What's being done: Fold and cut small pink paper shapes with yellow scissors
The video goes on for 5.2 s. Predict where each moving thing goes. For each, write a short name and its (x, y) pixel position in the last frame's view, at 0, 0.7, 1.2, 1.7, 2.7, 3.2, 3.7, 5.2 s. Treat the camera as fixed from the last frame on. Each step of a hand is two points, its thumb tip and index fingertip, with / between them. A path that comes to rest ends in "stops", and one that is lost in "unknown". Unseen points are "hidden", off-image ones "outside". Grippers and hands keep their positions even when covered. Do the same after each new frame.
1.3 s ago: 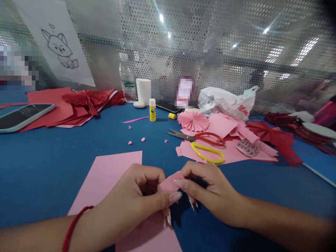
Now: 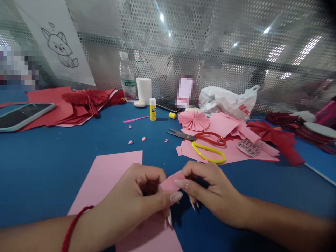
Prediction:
small folded pink paper: (172, 182) (172, 182) (172, 182) (172, 183) (179, 171) (179, 174) (176, 175) (180, 179)
left hand: (191, 207)/(168, 207) (191, 205)/(166, 208) (193, 204)/(167, 206) (192, 203)/(167, 207) (178, 169)/(172, 177) (175, 165)/(175, 172) (174, 165)/(176, 168) (183, 188)/(182, 170)
right hand: (175, 182)/(184, 192) (173, 187)/(183, 192) (173, 185)/(183, 192) (175, 182)/(182, 190) (190, 162)/(190, 186) (187, 174)/(183, 186) (184, 186)/(182, 195) (184, 191)/(187, 201)

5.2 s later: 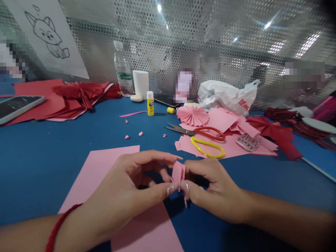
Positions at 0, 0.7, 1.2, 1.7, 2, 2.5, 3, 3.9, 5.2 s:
small folded pink paper: (178, 174) (176, 172) (175, 166) (174, 165) (174, 165) (173, 167) (172, 171) (170, 170) (175, 170)
left hand: (181, 182)/(180, 164) (179, 184)/(179, 164) (174, 169)/(178, 168) (171, 170)/(172, 169) (171, 171)/(171, 171) (177, 170)/(173, 172) (176, 170)/(173, 174) (179, 180)/(172, 178) (177, 171)/(172, 175)
right hand: (182, 186)/(186, 196) (174, 178)/(190, 195) (179, 169)/(190, 183) (177, 170)/(190, 182) (175, 168)/(190, 182) (184, 155)/(183, 168) (186, 94)/(186, 86) (180, 182)/(175, 158) (184, 172)/(182, 154)

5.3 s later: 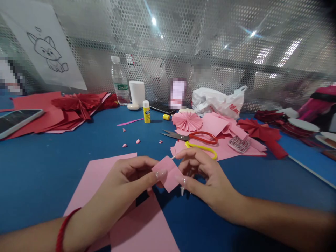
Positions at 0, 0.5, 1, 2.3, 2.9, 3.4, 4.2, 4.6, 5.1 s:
small folded pink paper: (169, 174) (171, 185) (172, 181) (168, 202) (166, 203) (164, 190) (167, 205) (163, 193) (160, 180)
left hand: (169, 174)/(168, 176) (172, 191)/(172, 199) (177, 195)/(174, 197) (171, 183)/(163, 204) (173, 183)/(161, 203) (172, 171)/(170, 179) (169, 189)/(160, 217) (167, 171)/(157, 195) (164, 163)/(150, 184)
right hand: (176, 179)/(176, 160) (171, 186)/(171, 166) (177, 186)/(175, 169) (169, 195)/(175, 194) (169, 200)/(175, 197) (182, 201)/(176, 199) (172, 205)/(180, 212) (170, 203)/(178, 205) (172, 204)/(180, 214)

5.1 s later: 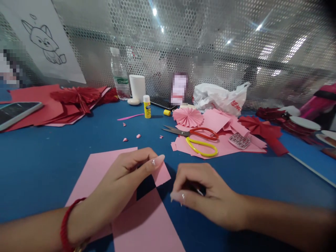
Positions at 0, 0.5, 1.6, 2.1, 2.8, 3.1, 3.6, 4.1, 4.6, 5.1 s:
small folded pink paper: (161, 174) (165, 189) (174, 189) (173, 190) (171, 192) (175, 189) (175, 188) (171, 182) (173, 174) (169, 186)
left hand: (164, 157)/(150, 177) (173, 174)/(164, 200) (174, 197)/(166, 204) (175, 199)/(165, 205) (165, 201)/(165, 210) (165, 201)/(164, 209) (175, 182)/(161, 196) (171, 177)/(161, 197) (173, 174)/(167, 189) (168, 187)/(156, 204)
right hand: (172, 197)/(180, 206) (163, 208)/(171, 204) (177, 206)/(188, 209) (176, 209)/(181, 213) (177, 202)/(182, 205) (181, 196)/(184, 198) (182, 191)/(183, 195) (174, 183)/(179, 190) (181, 175)/(179, 171) (179, 190)/(176, 189)

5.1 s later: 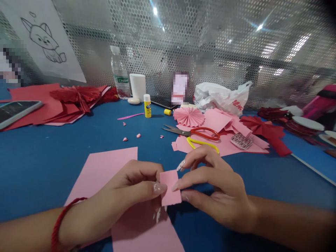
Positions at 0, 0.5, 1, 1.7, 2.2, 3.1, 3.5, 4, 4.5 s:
small folded pink paper: (171, 188) (172, 182) (173, 172) (172, 171) (172, 170) (172, 179) (173, 177) (175, 172) (174, 170)
left hand: (170, 188)/(157, 206) (173, 177)/(171, 197) (171, 178)/(175, 193) (178, 186)/(176, 197) (177, 186)/(171, 201) (171, 190)/(176, 210) (171, 192)/(174, 208) (174, 193)/(175, 205) (174, 190)/(177, 203)
right hand: (180, 191)/(177, 190) (175, 186)/(176, 188) (174, 169)/(178, 174) (174, 170)/(178, 177) (175, 170)/(177, 176) (172, 179)/(178, 186) (172, 178)/(178, 184) (172, 179)/(178, 181) (171, 181)/(177, 181)

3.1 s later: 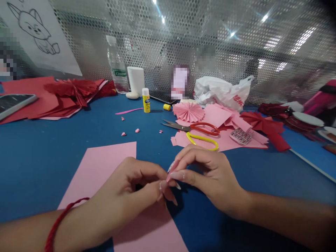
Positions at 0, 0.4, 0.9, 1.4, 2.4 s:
small folded pink paper: (171, 173) (172, 171) (174, 166) stops
left hand: (170, 184)/(175, 203) (170, 186)/(173, 202) (172, 187)/(174, 199) (172, 184)/(175, 197) (170, 187)/(174, 207)
right hand: (170, 174)/(177, 180) (170, 173)/(177, 178) (171, 173)/(177, 175) (170, 175)/(176, 175) (170, 175)/(181, 170)

